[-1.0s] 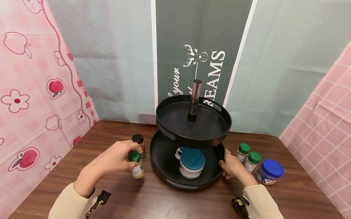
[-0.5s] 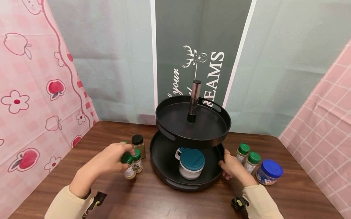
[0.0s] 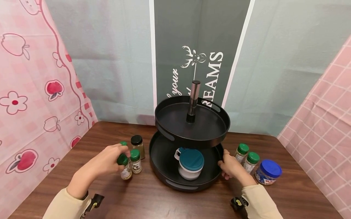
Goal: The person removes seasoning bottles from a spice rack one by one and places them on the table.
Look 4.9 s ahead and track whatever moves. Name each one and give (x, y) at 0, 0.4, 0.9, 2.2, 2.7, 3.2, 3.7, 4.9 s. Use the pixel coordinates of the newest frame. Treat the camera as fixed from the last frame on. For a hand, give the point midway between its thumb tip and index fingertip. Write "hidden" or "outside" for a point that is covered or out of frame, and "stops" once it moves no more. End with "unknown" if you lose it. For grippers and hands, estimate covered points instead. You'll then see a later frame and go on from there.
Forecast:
left hand: (126, 164) (124, 165) (124, 164) (129, 161) (136, 159) (147, 158) (153, 159) (174, 155)

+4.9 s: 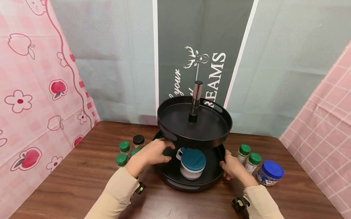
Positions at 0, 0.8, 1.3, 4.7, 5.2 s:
white seasoning jar with teal lid and handle: (192, 164) (192, 164) (193, 164) (171, 156) (165, 160)
left hand: (176, 155) (186, 149) (188, 152) (158, 154) (152, 158)

